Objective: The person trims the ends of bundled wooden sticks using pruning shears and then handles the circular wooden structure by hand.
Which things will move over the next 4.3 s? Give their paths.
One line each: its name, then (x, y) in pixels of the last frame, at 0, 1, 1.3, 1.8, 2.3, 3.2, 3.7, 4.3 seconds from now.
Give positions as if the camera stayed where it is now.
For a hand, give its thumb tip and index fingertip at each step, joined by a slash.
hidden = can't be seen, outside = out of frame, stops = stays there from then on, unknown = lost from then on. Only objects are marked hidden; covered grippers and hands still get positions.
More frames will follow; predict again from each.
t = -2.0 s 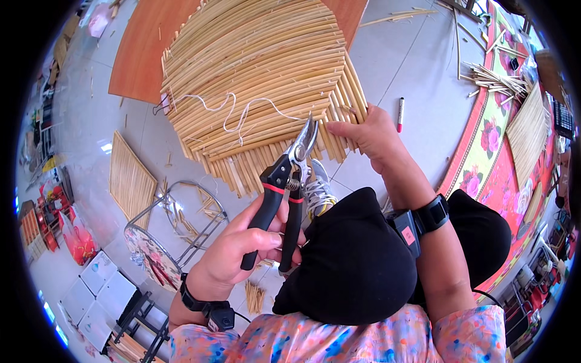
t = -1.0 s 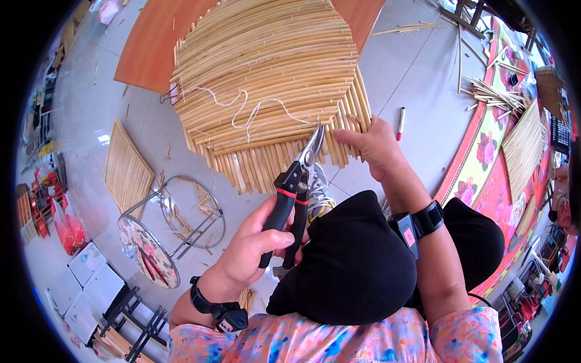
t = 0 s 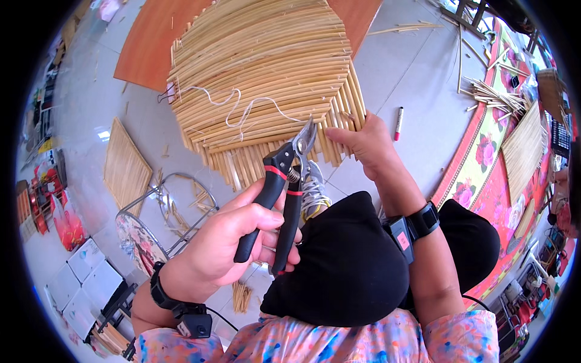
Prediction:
black and red pruning shears: (285, 172) (284, 185) (286, 182) (284, 181) (251, 191) (177, 214) (245, 116) (189, 83)
circular wooden stick panel: (263, 87) (262, 87) (262, 86) (260, 83) (261, 71) (297, 19) (331, 9) (326, 27)
green-handled scissors: hidden hidden hidden hidden hidden (228, 75) (228, 75) (181, 49)
left hand: (278, 215)/(287, 202) (283, 233)/(291, 213) (280, 236)/(292, 207) (275, 229)/(286, 200) (242, 245)/(253, 216) (192, 251)/(195, 231) (244, 151)/(247, 128) (195, 107)/(194, 95)
right hand: (326, 131)/(334, 117) (326, 135)/(333, 119) (329, 134)/(336, 120) (344, 125)/(366, 98) (338, 116)/(347, 107) (376, 58)/(376, 56) (411, 59)/(411, 57) (403, 90)/(403, 82)

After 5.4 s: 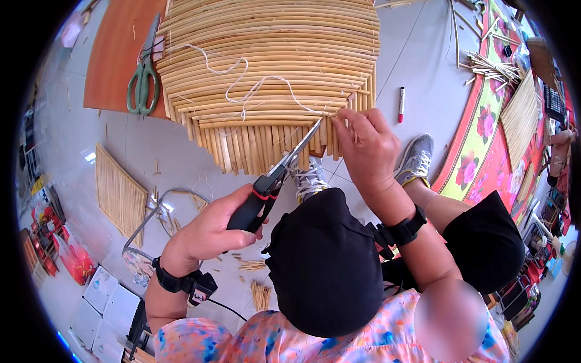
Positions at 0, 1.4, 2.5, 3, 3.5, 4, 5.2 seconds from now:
black and red pruning shears: (271, 184) (277, 182) (280, 180) (286, 180) (283, 178) (281, 170) (280, 159)
left hand: (254, 238)/(266, 206) (261, 240)/(272, 204) (268, 235)/(278, 201) (280, 242)/(285, 208) (276, 237)/(282, 199) (276, 228)/(275, 199) (267, 213)/(266, 194)
right hand: (337, 121)/(344, 115) (332, 128)/(337, 127) (334, 119)/(335, 122) (332, 120)/(333, 122) (329, 121)/(330, 124) (329, 120)/(330, 123) (330, 116)/(332, 114)

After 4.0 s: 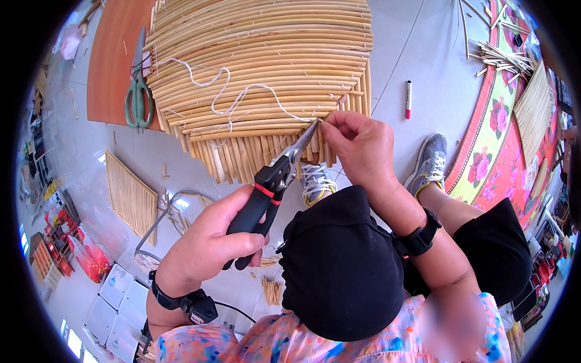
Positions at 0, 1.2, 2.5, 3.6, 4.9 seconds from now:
black and red pruning shears: (271, 184) (268, 173) (275, 174) (276, 173) (286, 164)
left hand: (264, 244)/(268, 212) (255, 229)/(256, 209) (264, 236)/(271, 200) (265, 232)/(273, 199) (273, 229)/(281, 193)
right hand: (326, 124)/(328, 126) (326, 120)/(328, 117) (321, 128)/(324, 126) (334, 114)/(336, 112) (331, 117)/(335, 111)

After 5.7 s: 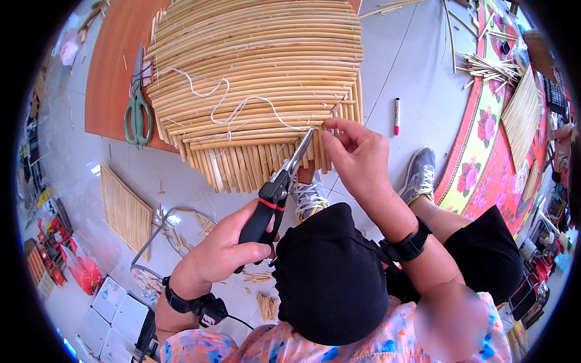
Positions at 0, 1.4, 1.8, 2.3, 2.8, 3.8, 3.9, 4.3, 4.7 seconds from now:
black and red pruning shears: (275, 193) (275, 195) (276, 190) (270, 185) (267, 183) (272, 182) (274, 182) (275, 189) (279, 186)
left hand: (268, 253)/(272, 226) (265, 250)/(275, 222) (262, 241)/(275, 211) (252, 234)/(267, 214) (249, 230)/(265, 213) (254, 226)/(268, 213) (257, 227)/(269, 213) (258, 246)/(279, 208) (265, 244)/(279, 215)
right hand: (325, 135)/(329, 127) (329, 137)/(327, 132) (330, 141)/(329, 131) (334, 145)/(329, 132) (337, 146)/(330, 131) (338, 146)/(332, 131) (337, 144)/(332, 132) (342, 127)/(340, 121) (336, 132)/(335, 120)

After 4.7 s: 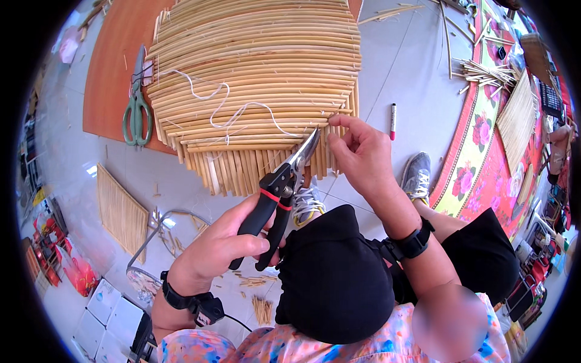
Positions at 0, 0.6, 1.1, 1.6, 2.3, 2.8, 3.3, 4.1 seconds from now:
black and red pruning shears: (279, 190) (276, 183) (280, 186) (284, 184) (278, 193) (279, 187) (287, 186) (285, 178)
left hand: (265, 247)/(277, 218) (260, 233)/(277, 204) (266, 239)/(282, 207) (272, 236)/(279, 211) (266, 248)/(279, 208) (266, 247)/(280, 208) (280, 244)/(290, 205) (271, 230)/(284, 204)
right hand: (333, 137)/(333, 125) (336, 148)/(329, 128) (337, 146)/(331, 132) (333, 142)/(330, 127) (335, 123)/(342, 118) (339, 120)/(343, 117) (345, 118)/(355, 106) (332, 128)/(328, 116)

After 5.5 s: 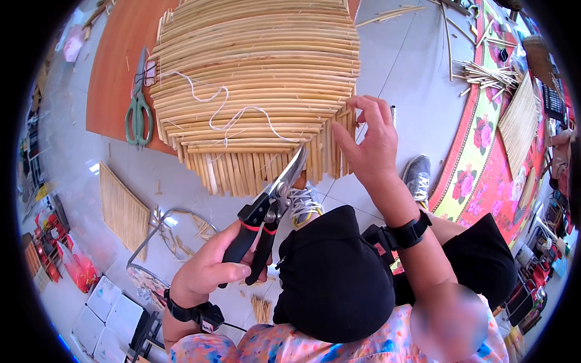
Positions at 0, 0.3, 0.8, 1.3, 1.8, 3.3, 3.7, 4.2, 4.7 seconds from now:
black and red pruning shears: (263, 213) (261, 209) (261, 207) (272, 207) (281, 194) (278, 204) (278, 200) (279, 192) (280, 189)
left hand: (247, 274)/(264, 232) (244, 266)/(265, 222) (243, 266)/(264, 221) (257, 263)/(272, 217) (269, 249)/(283, 206) (272, 261)/(280, 220) (269, 253)/(281, 218) (272, 237)/(280, 219) (276, 230)/(278, 216)
right hand: (347, 121)/(354, 110) (352, 127)/(357, 111) (338, 154)/(339, 146) (345, 126)/(358, 110) (329, 134)/(328, 124) (325, 142)/(325, 125) stops

